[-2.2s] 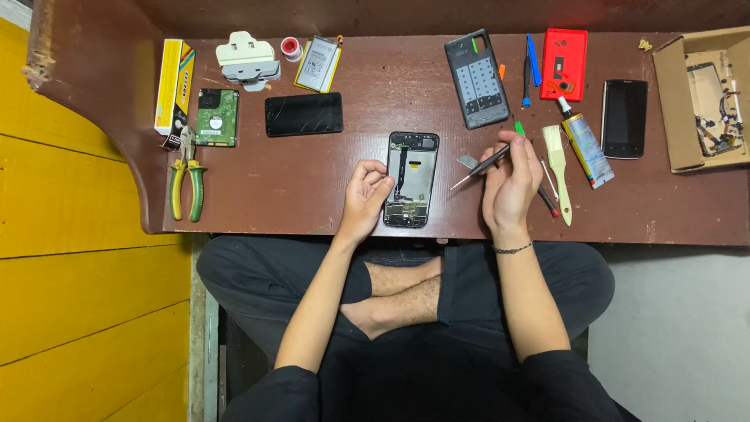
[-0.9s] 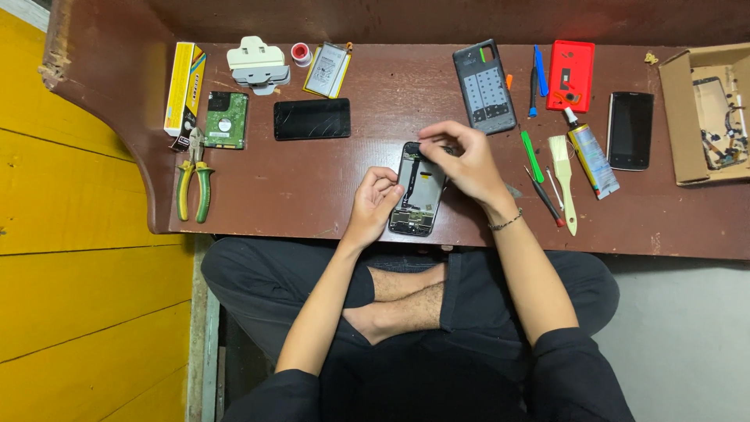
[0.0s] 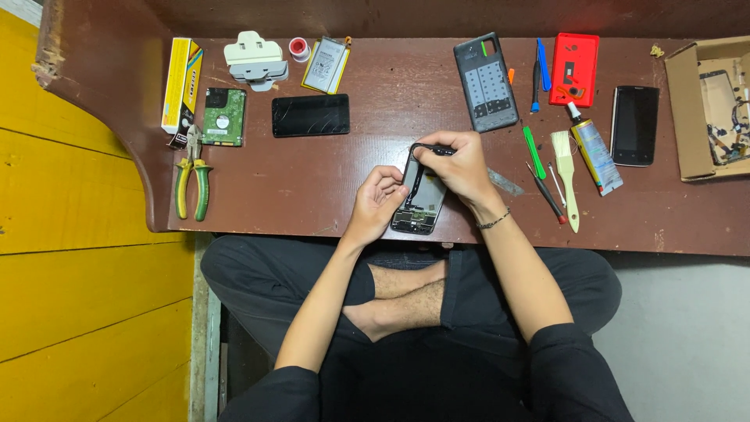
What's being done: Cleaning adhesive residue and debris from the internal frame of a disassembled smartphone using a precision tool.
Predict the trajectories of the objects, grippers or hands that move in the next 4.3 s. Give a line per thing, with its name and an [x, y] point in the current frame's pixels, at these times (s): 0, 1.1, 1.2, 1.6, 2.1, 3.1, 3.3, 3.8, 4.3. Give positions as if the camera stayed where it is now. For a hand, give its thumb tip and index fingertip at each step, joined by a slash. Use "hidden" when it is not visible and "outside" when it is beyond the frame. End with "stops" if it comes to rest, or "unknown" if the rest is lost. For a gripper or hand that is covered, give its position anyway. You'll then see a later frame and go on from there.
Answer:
disassembled smartphone frame: [421, 191] [421, 192] [421, 193] [424, 190] [426, 189] [425, 178] [424, 177] [396, 166] [399, 167]
black precision screwdriver with purple cap: [443, 151] [442, 150] [442, 148] hidden hidden [458, 170] stops
left hand: [406, 189]/[402, 177] [408, 189]/[404, 177] [409, 190]/[404, 177] [407, 191]/[407, 177] [408, 191]/[408, 175] [402, 186]/[399, 170] [402, 185]/[399, 169] [379, 170]/[379, 154] [383, 169]/[383, 153]
right hand: [415, 151]/[411, 145] [415, 153]/[409, 146] [415, 152]/[410, 144] [422, 148]/[417, 140] [423, 146]/[419, 138] [455, 155]/[446, 151] [447, 165]/[445, 158] [491, 157]/[491, 153] [459, 163]/[464, 179]

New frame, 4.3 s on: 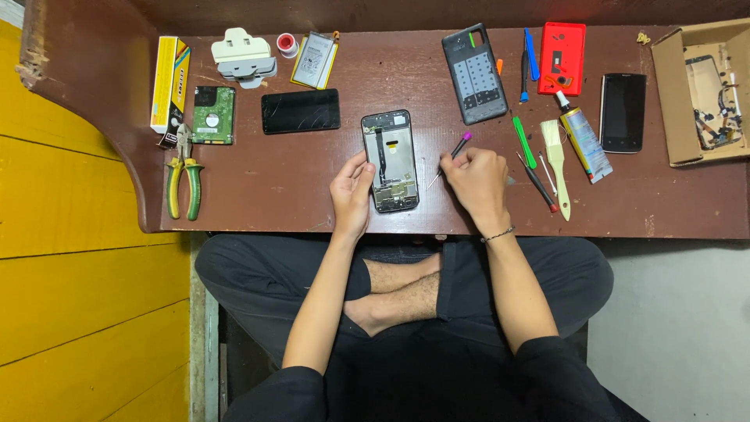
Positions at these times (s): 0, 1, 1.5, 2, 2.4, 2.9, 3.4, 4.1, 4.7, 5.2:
disassembled smartphone frame: [390, 162] [400, 172] stops
black precision screwdriver with purple cap: [450, 159] [478, 145] [452, 154] [442, 159] [441, 159] [439, 160] [438, 161] [436, 161] [452, 149] [452, 151]
left hand: [375, 164]/[374, 149] [383, 169]/[379, 159] [384, 167]/[382, 158] [400, 170]/[402, 163] [397, 169]/[399, 164] [399, 170]/[395, 164] [394, 168]/[394, 166] [393, 169]/[393, 165] [391, 187]/[393, 183] [392, 178]/[393, 173]
right hand: [450, 156]/[455, 172] [481, 146]/[474, 139] [456, 154]/[451, 149] [444, 160]/[438, 154] [442, 161]/[436, 154] [442, 161]/[436, 155] [440, 163]/[434, 157] [436, 163]/[430, 157] [457, 150]/[451, 144] [458, 152]/[451, 146]

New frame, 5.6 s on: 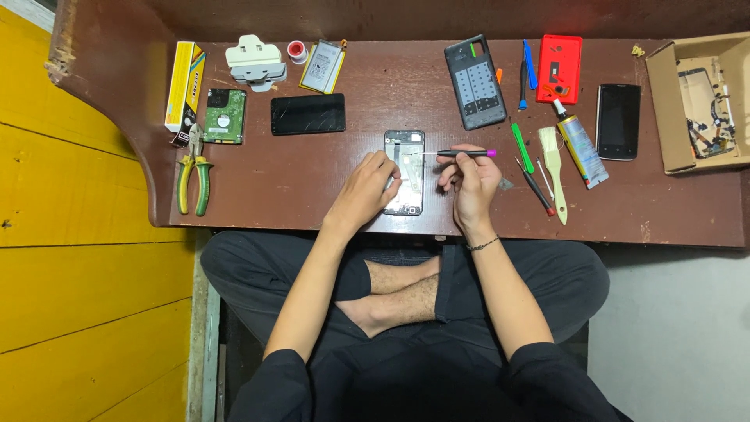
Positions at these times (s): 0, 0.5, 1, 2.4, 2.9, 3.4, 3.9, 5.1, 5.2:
disassembled smartphone frame: [404, 173] [404, 173] [404, 173] [393, 183] [412, 195] stops
black precision screwdriver with purple cap: [455, 152] [457, 152] [456, 153] [500, 123] [461, 150] [456, 146] [453, 147] [459, 155] [459, 154]
left hand: [396, 181]/[394, 178] [357, 168]/[352, 168] [386, 168]/[380, 174] [353, 152]/[421, 157] [377, 160]/[437, 170] [381, 163]/[438, 171] [380, 162]/[437, 172] [385, 161]/[435, 163] [385, 162]/[433, 160]
right hand: [461, 154]/[455, 148] [462, 154]/[456, 147] [460, 154]/[456, 147] [508, 121]/[498, 113] [469, 149]/[465, 143] [465, 143]/[459, 141] [461, 144]/[457, 139] [464, 151]/[462, 147] [464, 149]/[460, 145]

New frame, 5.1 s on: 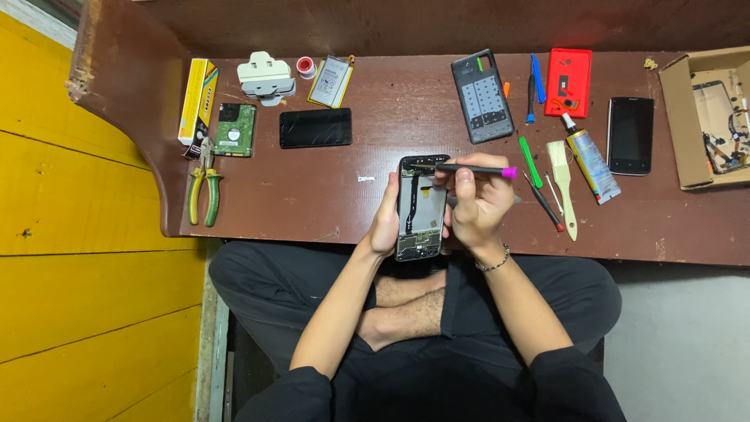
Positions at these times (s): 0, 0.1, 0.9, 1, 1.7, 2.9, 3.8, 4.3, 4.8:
disassembled smartphone frame: [422, 209] [422, 208] [424, 210] [424, 210] [425, 211] [430, 216] [428, 216] [426, 216] [428, 224]
black precision screwdriver with purple cap: [463, 169] [463, 168] [461, 168] [461, 168] [461, 163] [457, 170] [447, 173] [446, 178] [449, 188]
left hand: [391, 174]/[441, 176] [391, 174]/[439, 173] [395, 178]/[430, 170] [395, 177]/[429, 170] [397, 179]/[426, 170] [406, 183]/[434, 174] [397, 175]/[453, 191] [397, 178]/[451, 193] [397, 184]/[454, 193]
right hand: [468, 165]/[466, 161] [468, 163]/[464, 159] [457, 163]/[456, 161] [456, 164]/[456, 162] [444, 163]/[523, 128] [454, 182]/[470, 153] [451, 169]/[452, 158] [437, 178]/[454, 174] [450, 195]/[466, 186]

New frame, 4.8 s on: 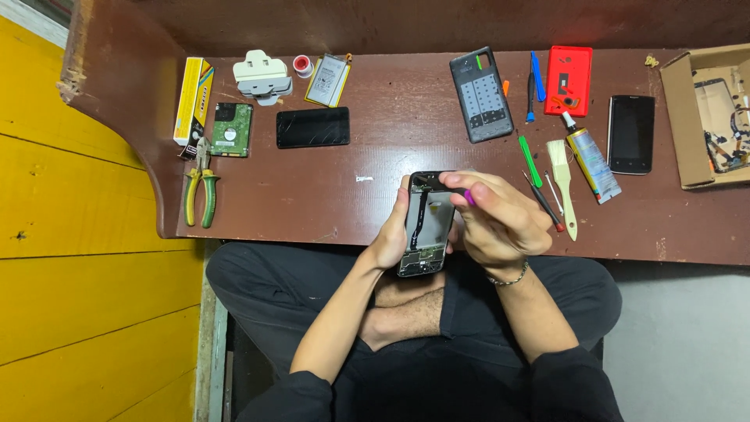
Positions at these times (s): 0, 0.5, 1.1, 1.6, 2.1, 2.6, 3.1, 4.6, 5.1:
disassembled smartphone frame: [428, 224] [423, 226] [420, 224] [419, 223] [422, 224] [416, 224] [419, 221] [350, 198] [379, 201]
black precision screwdriver with purple cap: [449, 189] [453, 195] [458, 202] [456, 200] [462, 200] [454, 203] [453, 204] [438, 138] [507, 170]
left hand: [396, 184]/[454, 193] [391, 191]/[425, 182] [387, 189]/[425, 186] [388, 189]/[426, 182] [396, 193]/[432, 190] [390, 189]/[422, 189] [390, 188]/[426, 181] [313, 174]/[365, 172] [355, 177]/[378, 176]
right hand: [450, 196]/[466, 187] [448, 198]/[450, 189] [452, 202]/[461, 196] [446, 198]/[444, 194] [445, 205]/[447, 183] [436, 201]/[435, 199] [438, 198]/[443, 195] [432, 144]/[429, 129] [514, 168]/[507, 162]

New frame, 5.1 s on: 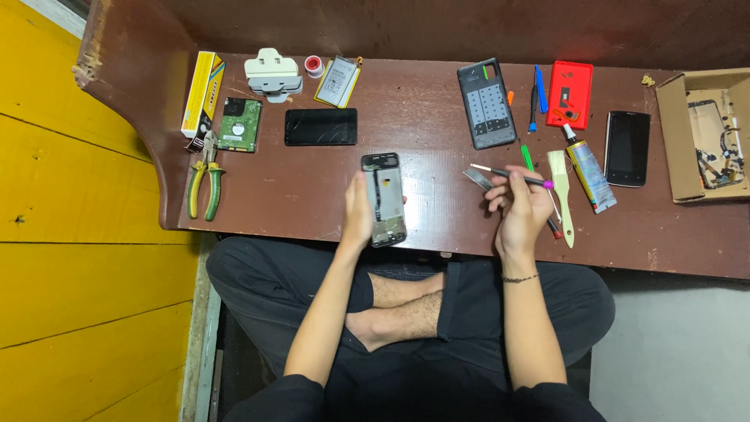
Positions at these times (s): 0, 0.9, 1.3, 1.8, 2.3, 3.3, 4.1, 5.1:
disassembled smartphone frame: [383, 200] [418, 199] stops
black precision screwdriver with purple cap: [511, 175] [484, 189] [481, 190] [475, 192] [460, 194] [454, 196] stops
left hand: [361, 175]/[383, 175] [401, 175]/[398, 171] [404, 178]/[398, 169] [408, 184]/[408, 174] [415, 190]/[416, 181] [414, 189]/[415, 186] [414, 189]/[416, 186] [407, 184]/[409, 174]
right hand: [518, 172]/[511, 167] [485, 185]/[481, 183] [483, 187]/[479, 184] [473, 191]/[471, 183] [460, 194]/[457, 186] [451, 197]/[448, 188] stops

